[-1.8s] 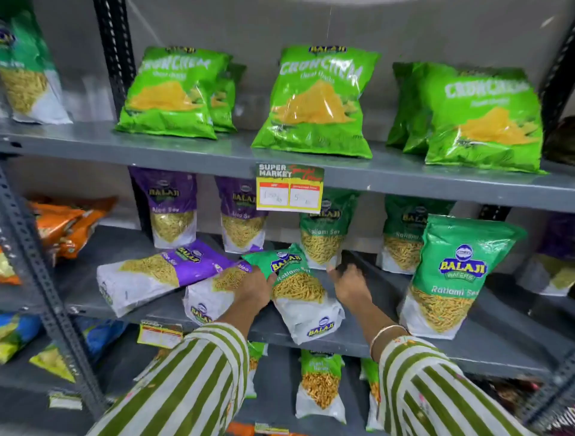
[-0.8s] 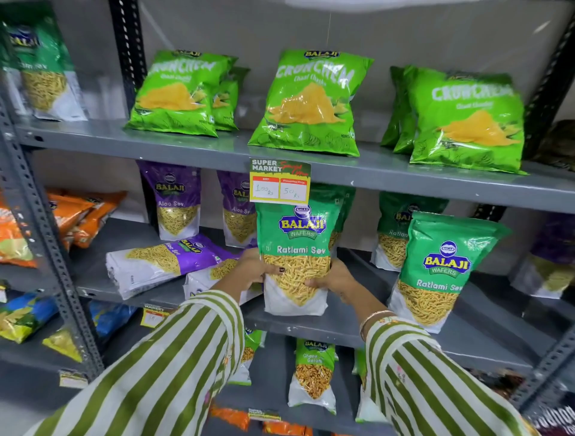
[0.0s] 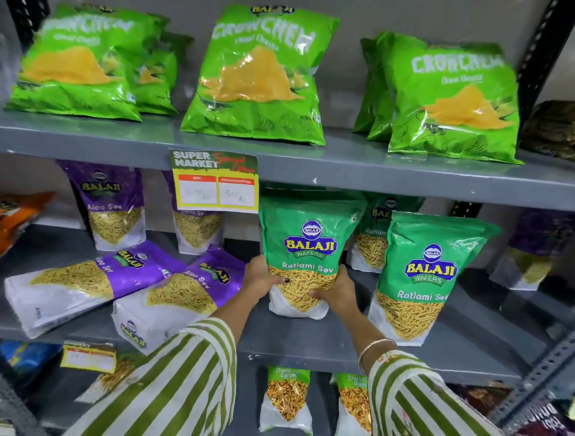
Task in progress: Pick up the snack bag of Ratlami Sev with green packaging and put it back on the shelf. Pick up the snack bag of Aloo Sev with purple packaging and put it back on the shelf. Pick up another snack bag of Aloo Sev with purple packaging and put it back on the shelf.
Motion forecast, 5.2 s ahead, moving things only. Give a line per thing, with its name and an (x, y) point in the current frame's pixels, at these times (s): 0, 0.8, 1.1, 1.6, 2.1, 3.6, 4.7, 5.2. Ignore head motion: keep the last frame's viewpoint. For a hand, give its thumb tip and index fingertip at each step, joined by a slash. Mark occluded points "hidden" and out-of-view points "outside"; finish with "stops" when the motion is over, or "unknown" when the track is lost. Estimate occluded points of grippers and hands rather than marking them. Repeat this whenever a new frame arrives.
purple Balaji Aloo Sev bag: (180, 301) (200, 298) (189, 300) (192, 278) (180, 246) (202, 244) stops
purple Balaji Aloo Sev bag: (90, 284) (90, 284) (90, 284) (90, 284) (90, 284) (104, 282) (90, 252) (89, 241)
left hand: (284, 282)/(277, 264) (183, 279)/(169, 276) (157, 283)/(143, 295) (161, 309)/(160, 304) (150, 300)/(160, 276) (72, 263)/(67, 262) (36, 294)/(47, 277) (45, 282)/(48, 261)
right hand: (310, 295)/(329, 273) (280, 314)/(309, 316) (196, 299)/(213, 310) (183, 307)/(189, 304) (168, 295)/(207, 257) (155, 301)/(168, 315) (68, 296)/(105, 267) (68, 286)/(115, 248)

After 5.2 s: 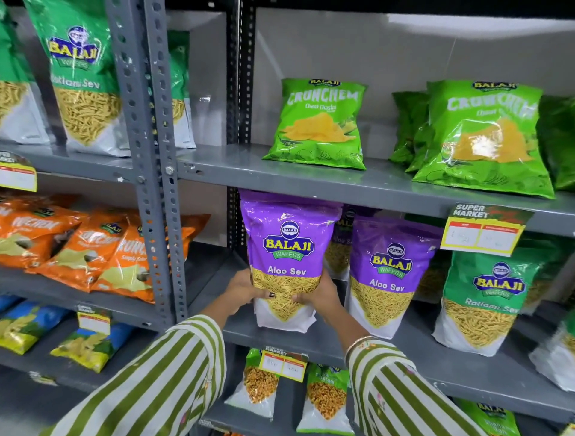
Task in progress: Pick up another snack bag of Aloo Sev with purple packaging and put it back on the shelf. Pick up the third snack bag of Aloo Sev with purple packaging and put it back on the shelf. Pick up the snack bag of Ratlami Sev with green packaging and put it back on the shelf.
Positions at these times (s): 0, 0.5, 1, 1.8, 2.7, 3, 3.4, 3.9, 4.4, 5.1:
purple Balaji Aloo Sev bag: (386, 276) (386, 276) (386, 276) (386, 276) (386, 276) (384, 275) (352, 277) (346, 277) (345, 276) (339, 278)
purple Balaji Aloo Sev bag: (287, 263) (294, 261) (277, 263) (251, 258) stops
left hand: (273, 295)/(268, 277) (277, 289)/(271, 274) (260, 305)/(254, 284) (242, 305)/(236, 285) (299, 324)/(268, 295) (379, 322)/(348, 299) (342, 322)/(313, 303) (333, 322)/(309, 299) (325, 325)/(310, 303) (420, 343)/(394, 304)
right hand: (289, 300)/(310, 270) (293, 292)/(313, 267) (263, 307)/(286, 291) (268, 213)/(302, 206) (391, 319)/(414, 315) (379, 320)/(389, 309) (352, 316)/(354, 300) (349, 225)/(352, 218) (343, 318)/(360, 301) (477, 339)/(510, 344)

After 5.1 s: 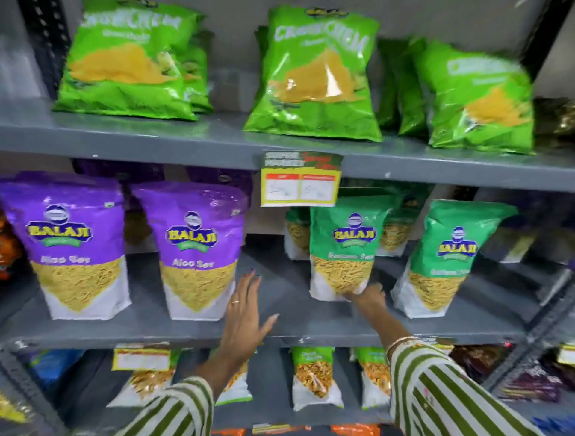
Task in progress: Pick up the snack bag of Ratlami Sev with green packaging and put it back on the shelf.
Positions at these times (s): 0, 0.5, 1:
green Balaji Ratlami Sev bag: (349, 247) (330, 251) (321, 259)
left hand: (282, 306)/(258, 271) (323, 296)/(305, 282) (309, 303)/(290, 289)
right hand: (340, 289)/(371, 287) (332, 291)/(342, 281) (333, 205)/(344, 188)

